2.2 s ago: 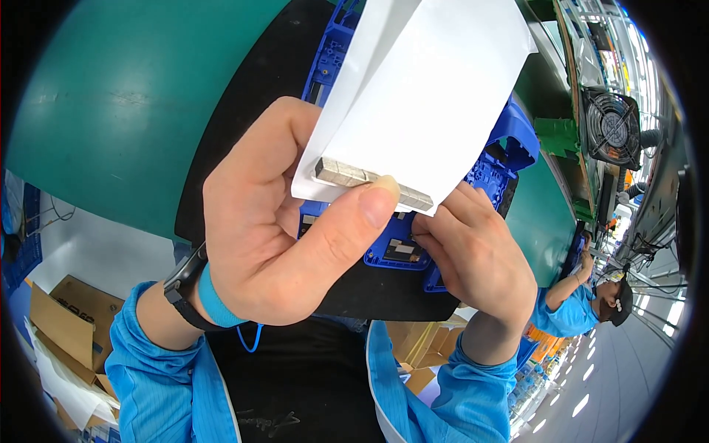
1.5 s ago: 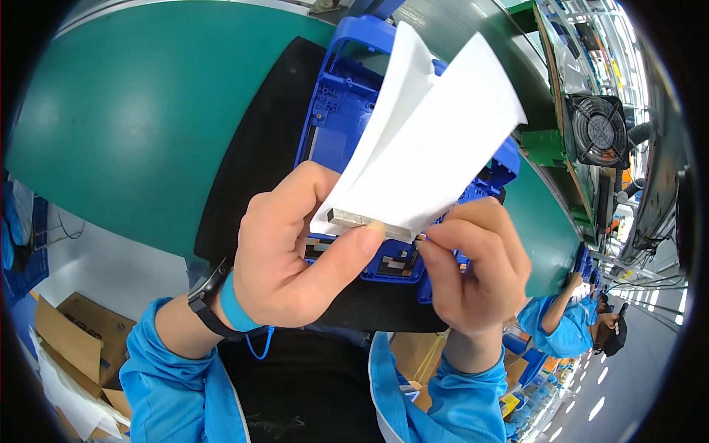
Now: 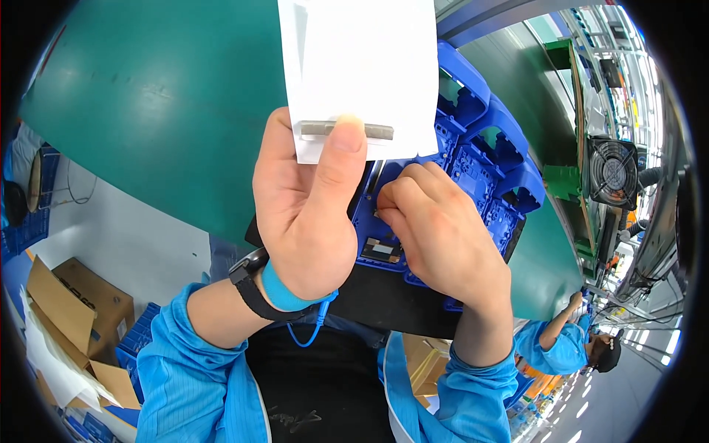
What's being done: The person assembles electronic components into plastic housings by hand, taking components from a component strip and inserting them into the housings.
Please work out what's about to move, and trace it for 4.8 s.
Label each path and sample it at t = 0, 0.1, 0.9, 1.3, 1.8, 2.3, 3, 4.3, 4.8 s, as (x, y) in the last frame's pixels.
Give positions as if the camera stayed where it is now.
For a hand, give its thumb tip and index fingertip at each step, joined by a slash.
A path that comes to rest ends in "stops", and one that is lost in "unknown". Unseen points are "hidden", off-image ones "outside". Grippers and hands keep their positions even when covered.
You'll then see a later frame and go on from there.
white backing sheets with component strip: (360, 72) (361, 71) (377, 72) (377, 78) (353, 76) (389, 174) (490, 353) (376, 138) (338, 73)
black foam tray: (382, 290) (382, 290) (382, 290) (382, 290) (382, 290) (413, 244) (561, 312) (612, 305) (612, 305)
blue plastic housing: (399, 183) (399, 183) (399, 183) (399, 183) (399, 183) (396, 177) (558, 297) (606, 323) (606, 323)
blue plastic housing: (471, 183) (471, 183) (471, 183) (471, 183) (471, 183) (462, 215) (581, 304) (614, 303) (614, 303)
blue plastic housing: (501, 227) (501, 227) (501, 227) (501, 227) (501, 227) (485, 246) (579, 301) (623, 286) (623, 286)
blue plastic housing: hidden hidden hidden hidden hidden hidden (566, 243) (566, 243) (545, 251)
small gray component pad: (377, 214) (376, 214) (377, 210) (377, 210) (377, 210) (357, 236) hidden hidden hidden
left hand: (334, 136)/(342, 89) (337, 137)/(346, 89) (350, 134)/(354, 106) (351, 142)/(361, 98) (301, 126)/(318, 99) (318, 232)/(338, 164) (492, 339)/(496, 335) (318, 162)/(332, 112) (278, 107)/(296, 69)
right hand: (392, 215)/(394, 206) (393, 214)/(394, 207) (401, 229)/(406, 223) (399, 235)/(402, 229) (473, 251)/(506, 228) (498, 291)/(494, 278) (466, 341)/(497, 321) (542, 300)/(545, 295) (502, 259)/(532, 256)

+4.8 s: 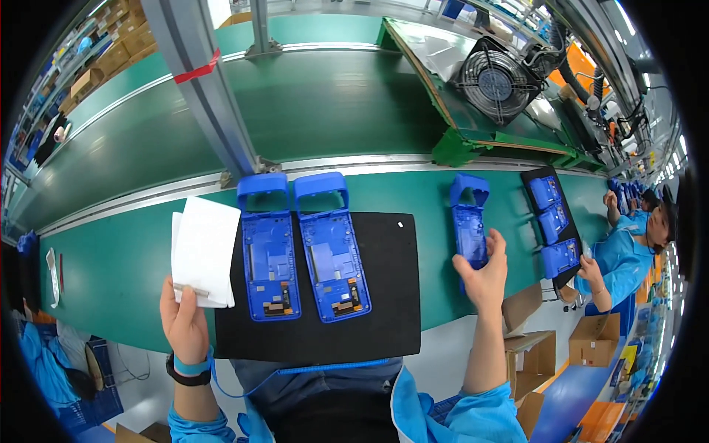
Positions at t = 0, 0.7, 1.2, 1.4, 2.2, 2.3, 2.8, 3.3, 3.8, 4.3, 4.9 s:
white backing sheets with component strip: (205, 253) (263, 282) (327, 266) (330, 269) (280, 244) (286, 246) (281, 250) (281, 253) (281, 257) stops
blue plastic housing: (470, 230) (375, 271) (382, 260) stops
left hand: (187, 290)/(188, 264) (238, 311)/(245, 303) (304, 315)/(307, 307) (310, 319)/(314, 312) (264, 286)/(273, 284) (269, 288)/(278, 286) (269, 291)/(276, 285) stops
right hand: (457, 260)/(490, 232) (359, 333)/(386, 294) (329, 323)/(331, 318) (326, 317)/(327, 314) (385, 299)/(384, 297) (389, 302)/(387, 299) (391, 303)/(388, 297) (389, 303)/(386, 298) (399, 302)/(395, 296) (397, 301)/(393, 297) (408, 310)/(403, 305)

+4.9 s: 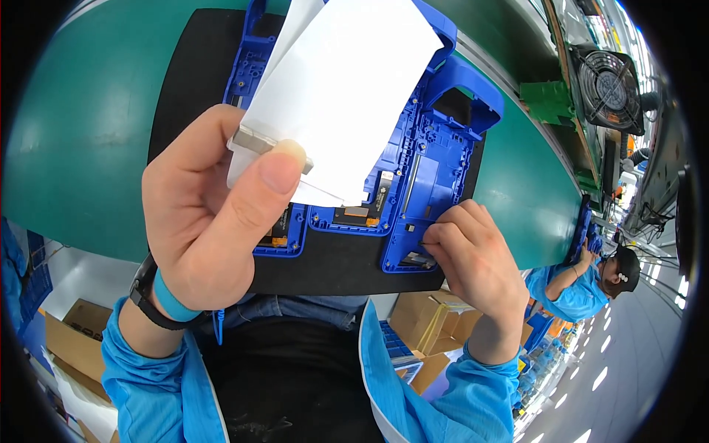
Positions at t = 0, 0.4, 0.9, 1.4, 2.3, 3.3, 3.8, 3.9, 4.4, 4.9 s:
white backing sheets with component strip: (336, 100) (335, 102) (346, 89) (408, 129) (341, 73) (251, 43) (246, 56) (239, 57) (234, 72) (272, 63)
left hand: (275, 170)/(286, 147) (282, 173)/(287, 150) (299, 171)/(304, 156) (335, 235)/(349, 214) (248, 160)/(278, 180) (157, 123)/(244, 118) (165, 125)/(247, 132) (160, 125)/(241, 135) (152, 139)/(230, 153) (200, 148)/(260, 147)
right hand: (433, 247)/(436, 240) (430, 249)/(433, 242) (398, 301)/(424, 242) (356, 223)/(375, 214) (367, 224)/(375, 230) (370, 169)/(364, 159) (373, 180)/(373, 172) (380, 187)/(379, 177) (384, 199)/(378, 186) (377, 200)/(376, 179)

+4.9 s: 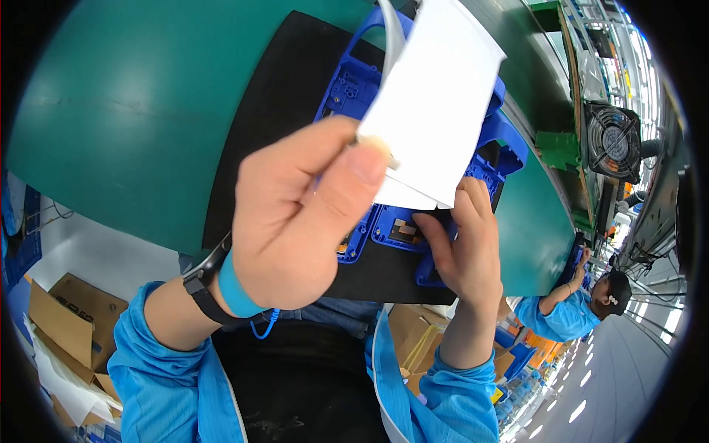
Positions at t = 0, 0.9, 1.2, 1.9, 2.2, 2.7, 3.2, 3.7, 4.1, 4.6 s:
white backing sheets with component strip: (432, 109) (437, 150) (326, 66) (266, 40) (273, 41) (267, 43) (282, 54) (280, 54) (291, 63) (437, 351)
black foam tray: (349, 186) (349, 186) (349, 186) (349, 186) (349, 186) (349, 186) (349, 186) (349, 186) (349, 186) (489, 244)
blue plastic housing: (352, 138) (352, 138) (352, 138) (352, 138) (352, 138) (352, 138) (352, 138) (352, 138) (352, 138) (480, 266)
blue plastic housing: (429, 172) (429, 172) (429, 172) (429, 172) (429, 172) (429, 172) (429, 172) (429, 172) (429, 172) (526, 227)
blue plastic housing: (479, 194) (479, 194) (479, 194) (479, 194) (479, 194) (479, 194) (479, 194) (479, 194) (479, 194) (559, 221)
small gray component pad: hidden hidden (401, 200) (325, 194) (323, 194) (329, 195) (327, 200) (327, 200) (327, 200) hidden
left hand: (368, 154)/(389, 164) (410, 206)/(402, 217) (220, 117)/(278, 127) (176, 94)/(232, 58) (184, 101)/(246, 76) (189, 100)/(253, 59) (198, 94)/(264, 55) (200, 94)/(263, 46) (204, 81)/(253, 69) (392, 350)/(398, 349)
right hand: (426, 218)/(430, 201) (419, 217)/(430, 224) (414, 202)/(419, 205) (343, 192)/(345, 188) (344, 192)/(346, 188) (351, 195)/(353, 190) (365, 218)/(364, 212) (368, 220)/(370, 206) (331, 365)/(341, 347) (419, 299)/(398, 295)

